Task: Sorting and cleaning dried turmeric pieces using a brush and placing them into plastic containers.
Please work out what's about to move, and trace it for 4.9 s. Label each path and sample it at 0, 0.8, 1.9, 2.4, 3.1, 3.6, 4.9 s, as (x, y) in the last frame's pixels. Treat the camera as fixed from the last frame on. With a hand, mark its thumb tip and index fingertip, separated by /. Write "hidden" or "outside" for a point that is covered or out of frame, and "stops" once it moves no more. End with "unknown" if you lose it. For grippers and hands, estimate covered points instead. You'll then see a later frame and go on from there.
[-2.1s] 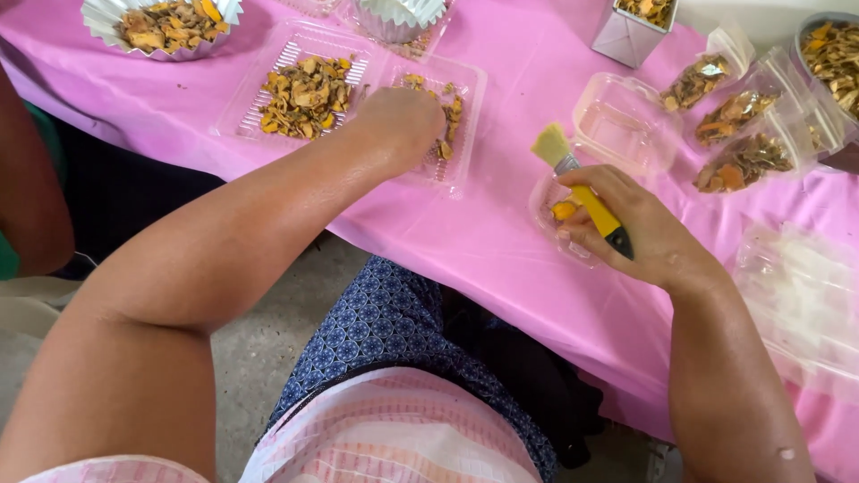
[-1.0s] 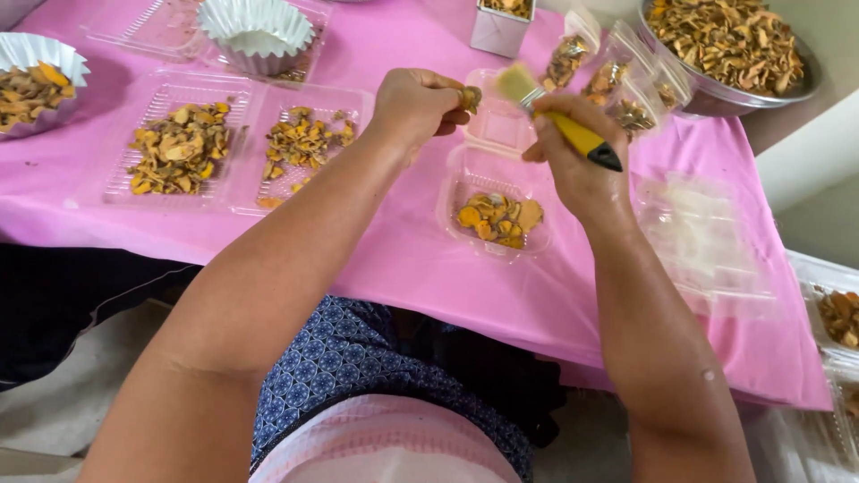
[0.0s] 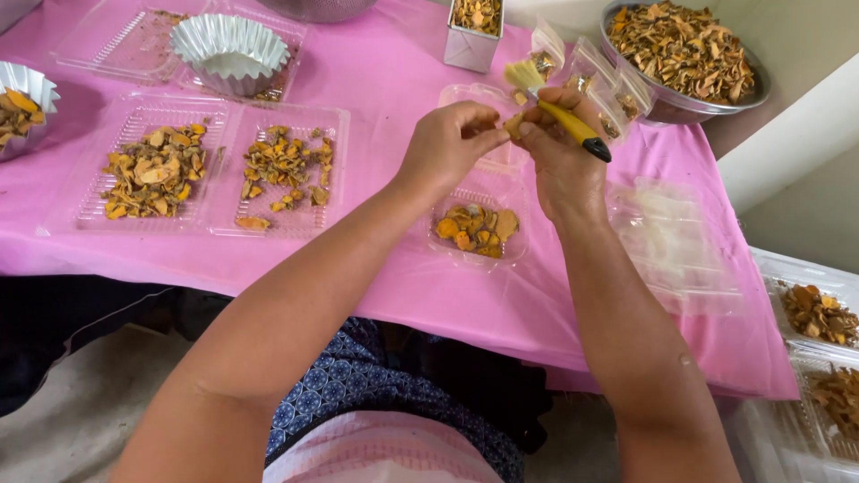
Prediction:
yellow-handled brush: (558, 114) (544, 127) (493, 162) (494, 162) (491, 166) (490, 167) (555, 122)
dried turmeric piece: (513, 126) (457, 103) hidden hidden hidden hidden hidden
left hand: (511, 134)/(503, 125) (457, 112)/(456, 107) (298, 186)/(289, 192) (360, 221)/(390, 226) (342, 171)/(338, 189) (344, 200)/(342, 211) (449, 130)/(448, 130)
right hand: (519, 127)/(542, 101) (532, 116)/(519, 115) (497, 174)/(478, 159) (496, 173)/(479, 158) (489, 178)/(473, 165) (491, 177)/(473, 164) (549, 119)/(527, 110)

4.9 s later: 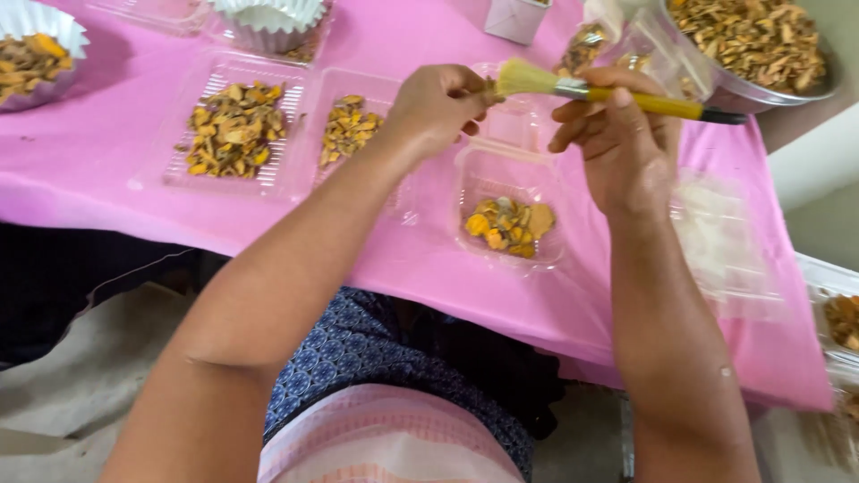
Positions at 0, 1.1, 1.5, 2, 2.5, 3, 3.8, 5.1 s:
yellow-handled brush: (617, 97) (588, 109) (572, 103) (585, 107) (623, 98) (628, 93) (614, 98) (614, 101)
dried turmeric piece: (493, 91) (523, 113) (534, 121) (520, 96) (508, 73) (533, 158) hidden hidden
left hand: (493, 100)/(491, 100) (522, 112)/(526, 125) (534, 119)/(538, 120) (496, 85)/(503, 71) (497, 73)/(501, 66) (530, 148)/(533, 158) (341, 129)/(337, 150) (334, 127)/(356, 139)
right hand: (612, 92)/(587, 81) (559, 110)/(567, 93) (544, 120)/(549, 94) (573, 98)/(559, 91) (613, 83)/(600, 75) (615, 80)/(608, 73) (602, 86)/(593, 81) (600, 88)/(589, 82)

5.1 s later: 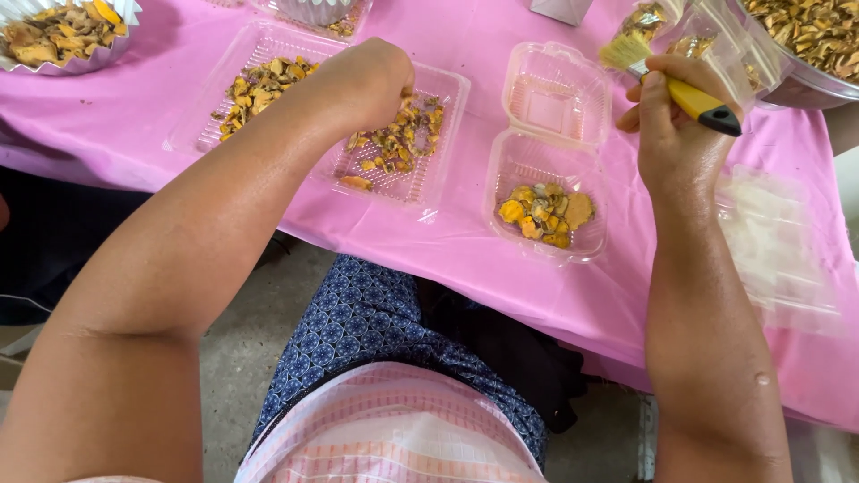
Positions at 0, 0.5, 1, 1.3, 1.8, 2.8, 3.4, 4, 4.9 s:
yellow-handled brush: (671, 87) (652, 96) (673, 80) (625, 98) (639, 91) (682, 81) (680, 83) (669, 88) (650, 90)
dried turmeric piece: hidden (523, 60) (553, 93) (563, 95) (580, 97) (550, 89) hidden hidden hidden
left hand: (372, 104)/(393, 117) (515, 78)/(518, 80) (545, 101)/(547, 111) (548, 102)/(544, 97) (563, 97)/(568, 99) (529, 105)/(533, 102) (383, 90)/(405, 85) (374, 104)/(383, 104) (525, 69)/(529, 61)
right hand: (658, 73)/(645, 66) (636, 86)/(620, 78) (658, 70)/(644, 60) (591, 94)/(596, 83) (593, 103)/(611, 81) (662, 67)/(658, 61) (664, 66)/(650, 61) (651, 72)/(638, 67) (631, 80)/(622, 70)

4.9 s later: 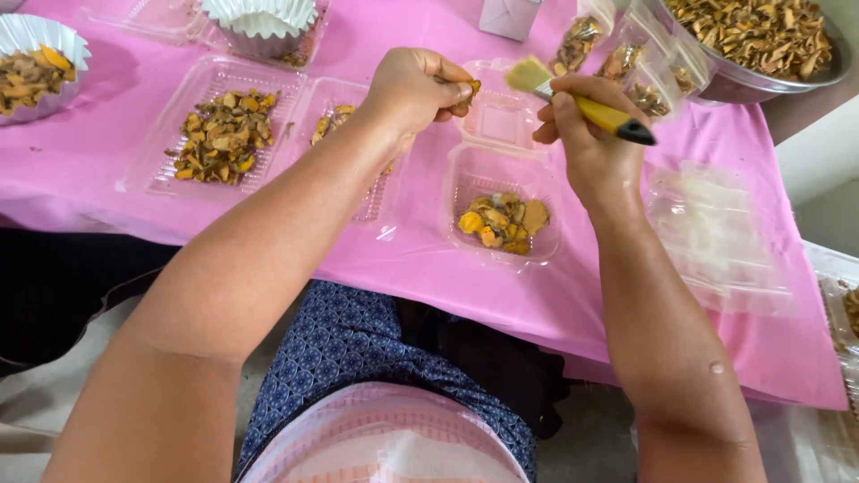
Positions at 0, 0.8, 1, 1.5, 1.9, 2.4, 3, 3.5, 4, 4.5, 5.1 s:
yellow-handled brush: (581, 103) (567, 119) (613, 91) (616, 92) (606, 99) (596, 103) (558, 113) (601, 96) (567, 109) (579, 104) (608, 99)
dried turmeric piece: (472, 87) (487, 103) (490, 107) hidden hidden hidden hidden hidden hidden hidden hidden
dried turmeric piece: hidden hidden hidden hidden hidden (386, 114) (473, 116) (486, 78) (517, 101) (533, 116) (506, 98)
left hand: (469, 91)/(472, 84) (473, 92)/(473, 84) (487, 111)/(492, 103) (439, 106)/(419, 112) (366, 154)/(385, 166) (377, 107)/(385, 120) (464, 111)/(468, 123) (477, 85)/(484, 79) (513, 105)/(523, 99) (535, 127)/(541, 99) (502, 100)/(505, 111)
right hand: (562, 96)/(554, 87) (541, 116)/(530, 107) (592, 83)/(585, 76) (594, 79)/(584, 74) (584, 86)/(574, 82) (575, 91)/(564, 87) (539, 107)/(526, 99) (583, 87)/(574, 81) (541, 110)/(542, 97) (538, 116)/(555, 89) (585, 86)/(579, 74)

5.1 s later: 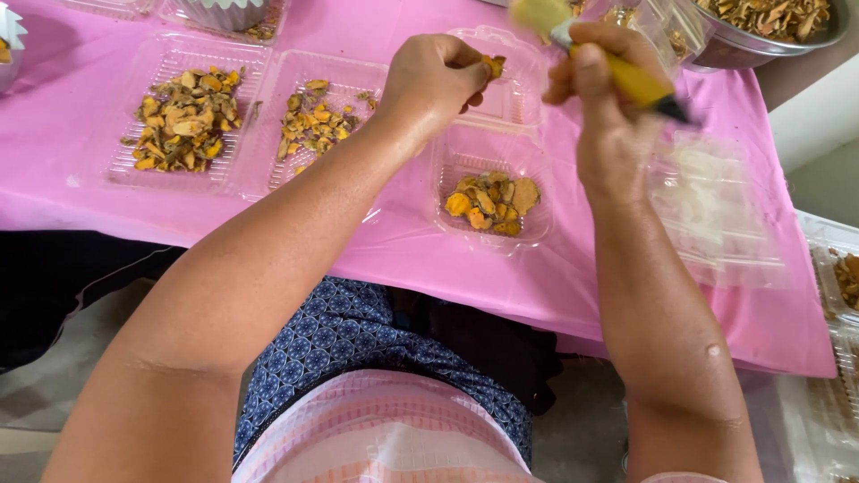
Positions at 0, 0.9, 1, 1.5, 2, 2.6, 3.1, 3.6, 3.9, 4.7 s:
yellow-handled brush: (604, 64) (613, 56) (610, 58) (605, 63) (605, 66) (559, 87) (596, 63) stops
dried turmeric piece: (493, 66) (502, 155) hidden hidden hidden hidden hidden hidden hidden hidden
dried turmeric piece: hidden hidden hidden hidden (346, 82) (426, 122) (497, 158) hidden hidden hidden
left hand: (488, 69)/(493, 81) (504, 150)/(486, 168) (498, 172)/(473, 165) (277, 105)/(323, 111) (314, 77)/(346, 92) (444, 75)/(455, 62) (488, 165)/(476, 173) (315, 116)/(344, 126) (297, 117)/(331, 129) (318, 129)/(323, 140)
right hand: (580, 50)/(572, 37) (593, 36)/(583, 34) (592, 38)/(580, 36) (585, 46)/(572, 44) (581, 45)/(572, 43) (533, 78)/(516, 68) (574, 48)/(565, 44) (574, 49)/(564, 45) (571, 48)/(560, 45) (568, 50)/(557, 47)

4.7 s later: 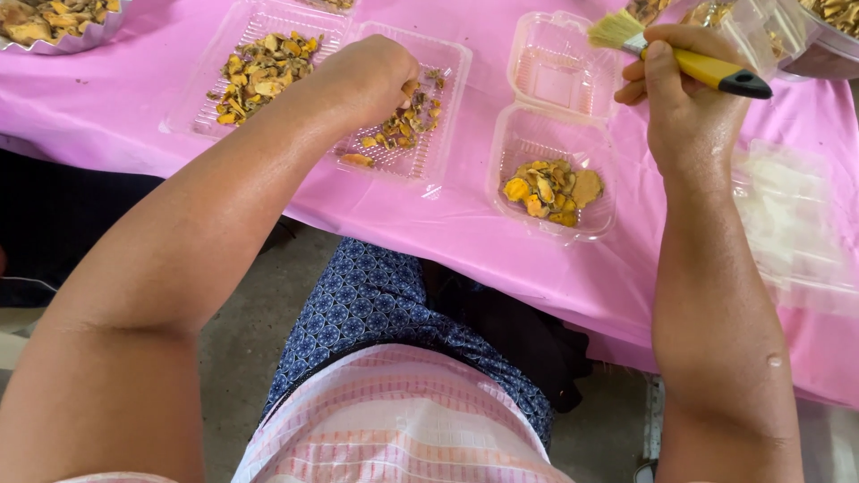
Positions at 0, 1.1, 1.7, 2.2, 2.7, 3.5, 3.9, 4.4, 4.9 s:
yellow-handled brush: (679, 59) (670, 61) (658, 67) (708, 50) (707, 55) (697, 57) (675, 65) (657, 67) (692, 54)
dried turmeric piece: hidden hidden (558, 42) (569, 104) hidden hidden hidden hidden hidden
left hand: (387, 103)/(392, 114) (388, 56)/(403, 67) (549, 45)/(550, 42) (575, 96)/(575, 96) (407, 68)/(416, 85) (365, 87)/(379, 96) (457, 42)/(465, 25) (536, 58)/(537, 29) (547, 136)/(521, 135)
right hand: (659, 40)/(647, 37) (650, 47)/(637, 41) (639, 52)/(627, 52) (689, 29)/(672, 29) (685, 30)/(670, 30) (675, 30)/(660, 30) (653, 49)/(640, 40) (637, 48)/(619, 49) (668, 34)/(661, 29)

